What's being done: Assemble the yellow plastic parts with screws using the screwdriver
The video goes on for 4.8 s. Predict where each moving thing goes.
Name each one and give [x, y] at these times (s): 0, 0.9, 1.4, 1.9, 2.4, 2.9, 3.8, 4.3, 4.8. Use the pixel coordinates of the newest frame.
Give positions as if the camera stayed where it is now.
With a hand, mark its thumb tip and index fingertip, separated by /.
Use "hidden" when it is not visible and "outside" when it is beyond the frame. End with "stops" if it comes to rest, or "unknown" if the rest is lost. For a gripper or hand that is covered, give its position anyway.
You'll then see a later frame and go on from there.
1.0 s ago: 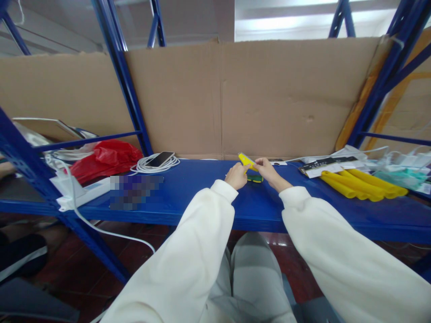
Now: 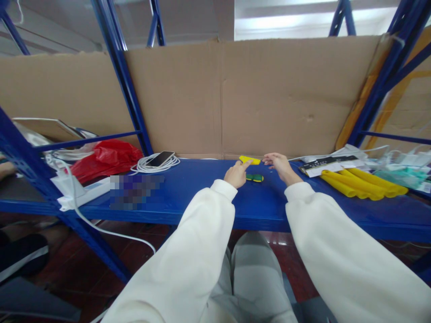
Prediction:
yellow plastic part assembly: [248, 161] [243, 177] [244, 178] stops
left hand: [243, 172]/[251, 160] [250, 174]/[246, 162] [253, 174]/[250, 163] [253, 174]/[252, 162] stops
right hand: [267, 157]/[264, 159] [273, 175]/[270, 176] [254, 164]/[255, 166] [253, 162]/[257, 164] [253, 162]/[257, 164] [253, 163]/[256, 164] [253, 163]/[255, 161] stops

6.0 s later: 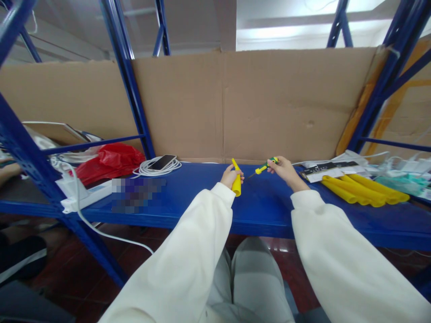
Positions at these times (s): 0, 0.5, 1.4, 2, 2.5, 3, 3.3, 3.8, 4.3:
left hand: [241, 172]/[236, 164] [244, 174]/[247, 169] [244, 175]/[248, 170] [245, 175]/[246, 169] [244, 176]/[241, 166] [245, 175]/[239, 165] stops
right hand: [262, 158]/[269, 162] [272, 150]/[275, 157] [271, 151]/[274, 158] [271, 151]/[275, 158] [274, 149]/[276, 158] [274, 151]/[275, 159] [276, 150]/[274, 159] [275, 152]/[274, 158] [276, 153]/[274, 159]

